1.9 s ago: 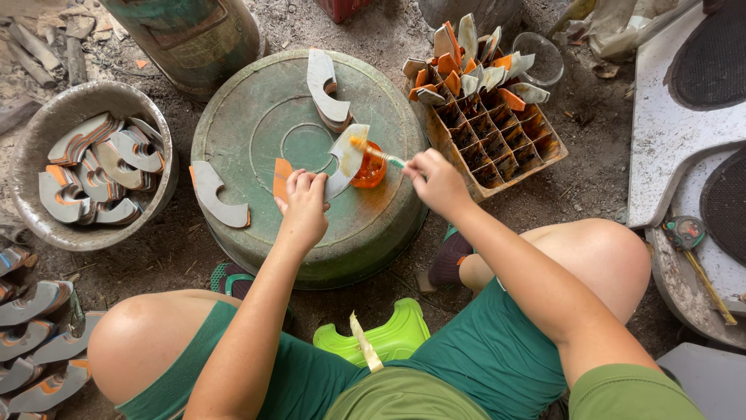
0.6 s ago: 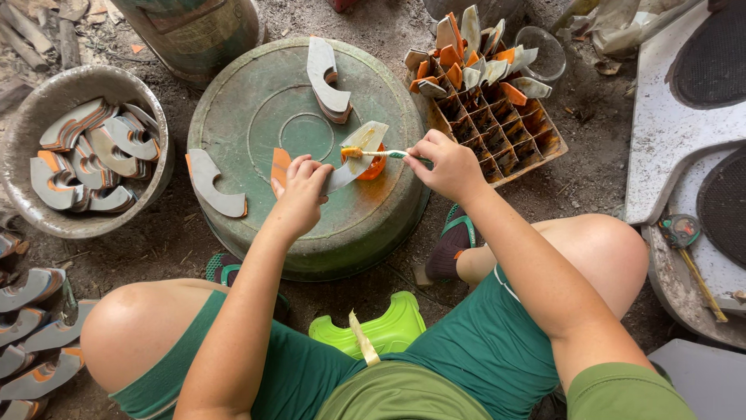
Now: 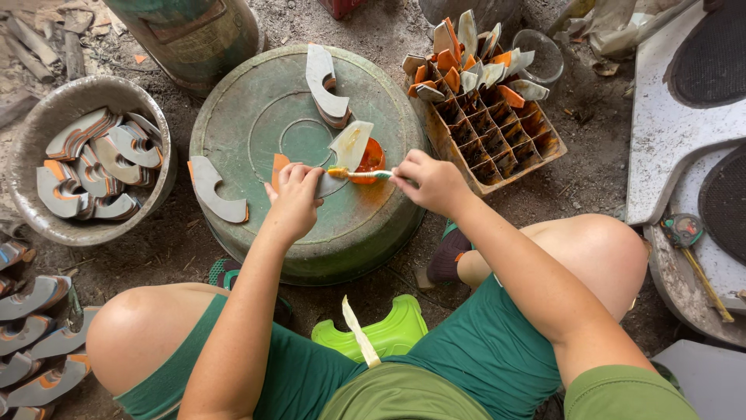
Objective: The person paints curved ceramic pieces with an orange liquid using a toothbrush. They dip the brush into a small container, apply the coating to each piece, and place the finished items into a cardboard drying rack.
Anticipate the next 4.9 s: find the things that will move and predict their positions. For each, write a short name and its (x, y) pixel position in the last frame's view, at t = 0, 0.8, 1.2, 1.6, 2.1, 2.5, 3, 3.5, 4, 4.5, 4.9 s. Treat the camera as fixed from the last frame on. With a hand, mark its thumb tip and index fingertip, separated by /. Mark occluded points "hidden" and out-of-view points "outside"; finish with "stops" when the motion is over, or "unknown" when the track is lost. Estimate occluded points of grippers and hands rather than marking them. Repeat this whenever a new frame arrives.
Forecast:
curved gray ceramic piece: (347, 157) (350, 149) (351, 150) (340, 149) (337, 147) (338, 145) (339, 151) (347, 151) (357, 153) (360, 159) (341, 137)
green and white toothbrush: (374, 174) (400, 129) (389, 143) (375, 172) (373, 173) (378, 167) (381, 163) (393, 145) (399, 138) (393, 146) (417, 105)
left hand: (318, 203)/(322, 172) (333, 199)/(332, 168) (329, 199)/(327, 168) (329, 195)/(321, 165) (332, 196)/(320, 166) (331, 195)/(315, 159) (329, 196)/(320, 169) (338, 198)/(326, 169) (343, 203)/(335, 172) (340, 207)/(338, 175) (343, 187)/(325, 158)
right hand: (398, 173)/(402, 168) (412, 146)/(417, 144) (404, 158)/(411, 157) (395, 176)/(402, 174) (394, 178)/(399, 175) (394, 180)/(402, 178) (400, 171)/(409, 168) (409, 160)/(415, 157) (416, 153)/(422, 151) (412, 153)/(421, 153) (409, 140)/(417, 135)

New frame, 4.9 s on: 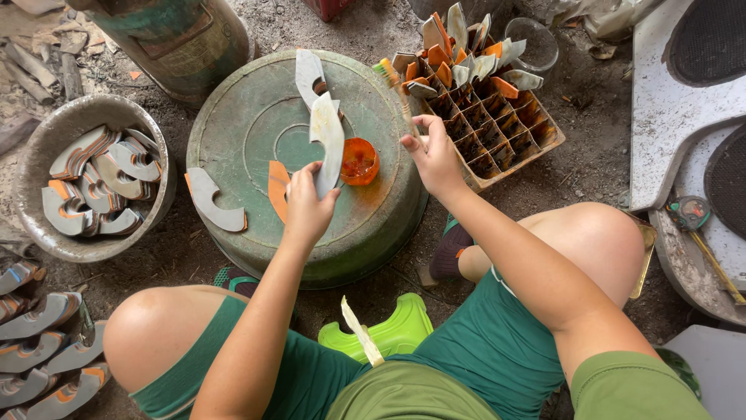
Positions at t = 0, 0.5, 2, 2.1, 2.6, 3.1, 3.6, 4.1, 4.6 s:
curved gray ceramic piece: (332, 144) (339, 128) (362, 169) (364, 163) (315, 182) (321, 186) (325, 184) (325, 176) (334, 181)
green and white toothbrush: (403, 107) (374, 116) (371, 117) (377, 102) (378, 160) (392, 153) (386, 171) (387, 171) (392, 173)
left hand: (337, 192)/(317, 165) (351, 176)/(327, 150) (335, 196)/(333, 153) (336, 194)/(328, 154) (320, 203)/(327, 202) (313, 206)/(333, 201) (310, 198)/(339, 197) (306, 198)/(337, 189) (315, 197)/(344, 193)
right hand: (398, 143)/(407, 137) (350, 159)/(353, 158) (377, 165)/(377, 161) (378, 151)/(381, 150) (390, 156)/(388, 157) (409, 157)/(406, 156) (402, 185)/(398, 172) (404, 185)/(400, 177) (409, 186)/(405, 174)

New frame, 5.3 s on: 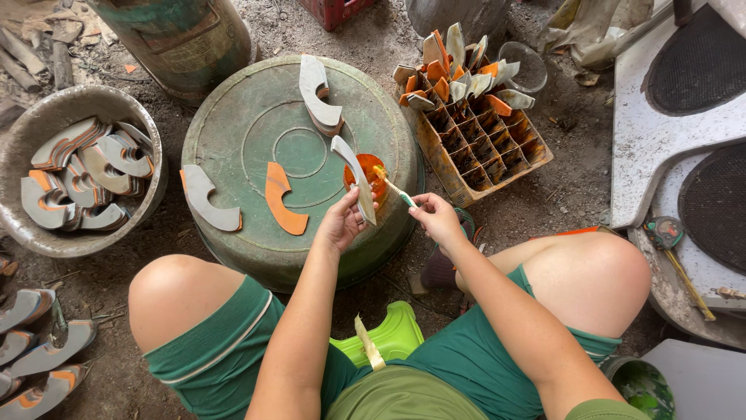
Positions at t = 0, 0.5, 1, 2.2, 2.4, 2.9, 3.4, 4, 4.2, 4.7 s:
green and white toothbrush: (400, 192) (407, 190) (417, 169) (415, 158) (413, 152) (403, 155) (397, 151) (403, 144) (404, 140) (397, 157)
left hand: (353, 189)/(367, 187) (357, 184)/(367, 184) (357, 182)/(371, 182) (343, 191)/(374, 193) (341, 183)/(371, 188) (338, 193)/(370, 200) (340, 191)/(372, 196) (334, 189)/(367, 194) (334, 192)/(368, 195) (328, 187)/(360, 187)
right hand: (412, 209)/(412, 203) (421, 206)/(421, 197) (431, 191)/(428, 182) (437, 158)/(428, 150) (433, 153)/(425, 147) (427, 153)/(418, 144) (418, 153)/(409, 144) (422, 150)/(415, 141) (420, 149)/(415, 140) (419, 159)/(410, 152)

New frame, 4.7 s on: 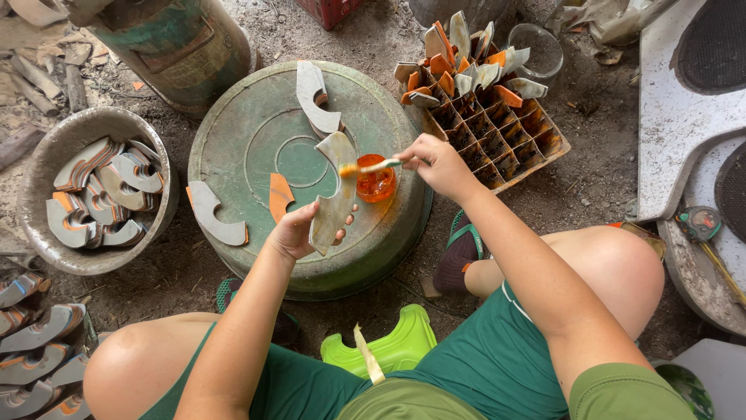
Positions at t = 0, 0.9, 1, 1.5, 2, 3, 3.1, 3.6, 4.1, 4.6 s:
curved gray ceramic piece: (344, 190) (315, 171) (312, 171) (316, 168) (315, 167) (314, 155) (315, 156) (325, 161) (328, 159) (328, 156)
green and white toothbrush: (384, 165) (380, 177) (379, 173) (390, 200) (389, 201) (389, 197) (388, 197) (357, 194) (364, 183) (371, 183)
left hand: (313, 203)/(348, 199) (323, 208)/(294, 195) (322, 206)/(295, 194) (324, 202)/(299, 191) (320, 200)/(297, 188) (319, 193)/(294, 175) (320, 192)/(295, 176) (326, 195)/(303, 173) stops
right hand: (407, 165)/(397, 159) (395, 173)/(393, 174) (395, 172)/(396, 171) (402, 211)/(405, 204) (400, 215)/(403, 213) (397, 218)/(402, 210) (396, 218)/(402, 209) (368, 208)/(374, 202) (368, 202)/(374, 199) (381, 198)/(385, 195)

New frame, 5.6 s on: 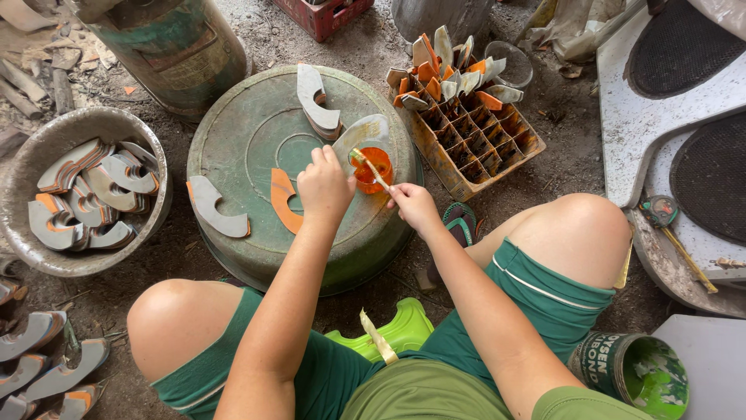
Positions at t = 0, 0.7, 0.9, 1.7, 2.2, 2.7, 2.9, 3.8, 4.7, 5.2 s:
green and white toothbrush: (379, 177) (392, 165) (389, 173) (376, 165) (395, 153) (366, 173) (394, 168) (368, 169) (382, 164) (397, 163)
right hand: (396, 187)/(389, 191) (398, 184)/(401, 182) (399, 189)/(402, 187) (385, 178)/(388, 178) (399, 174)/(401, 175) (381, 186)/(385, 184) (404, 182)/(407, 181) (383, 181)/(385, 178) (397, 176)/(399, 174) (405, 179)/(407, 178)

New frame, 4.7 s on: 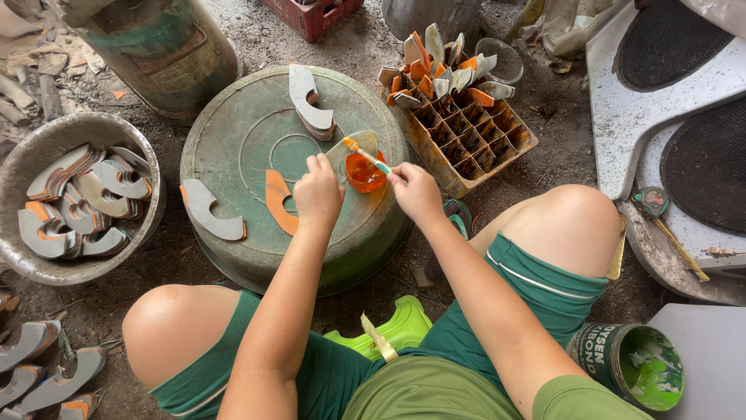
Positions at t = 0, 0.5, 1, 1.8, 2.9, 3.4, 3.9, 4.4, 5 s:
curved gray ceramic piece: (340, 150) (338, 151) (330, 144) (329, 137) (439, 79) (464, 94) (460, 91) (459, 90) (458, 96)
green and white toothbrush: (377, 163) (392, 162) (375, 174) (378, 170) (347, 154) stops
left hand: (340, 187)/(320, 160) (336, 186)/(316, 159) (337, 183)/(311, 167) (327, 153)/(339, 155) (438, 81)/(450, 90) (455, 95)/(471, 98) (446, 95)/(467, 90) (444, 97)/(467, 88) (446, 123)/(459, 104)
right hand: (392, 174)/(394, 173) (400, 177)/(402, 176) (392, 186)/(392, 185) (374, 167)/(390, 157) (477, 73)/(481, 92) (479, 109)/(494, 103) (464, 110)/(476, 107) (475, 104)/(445, 109) (461, 102)/(444, 108)

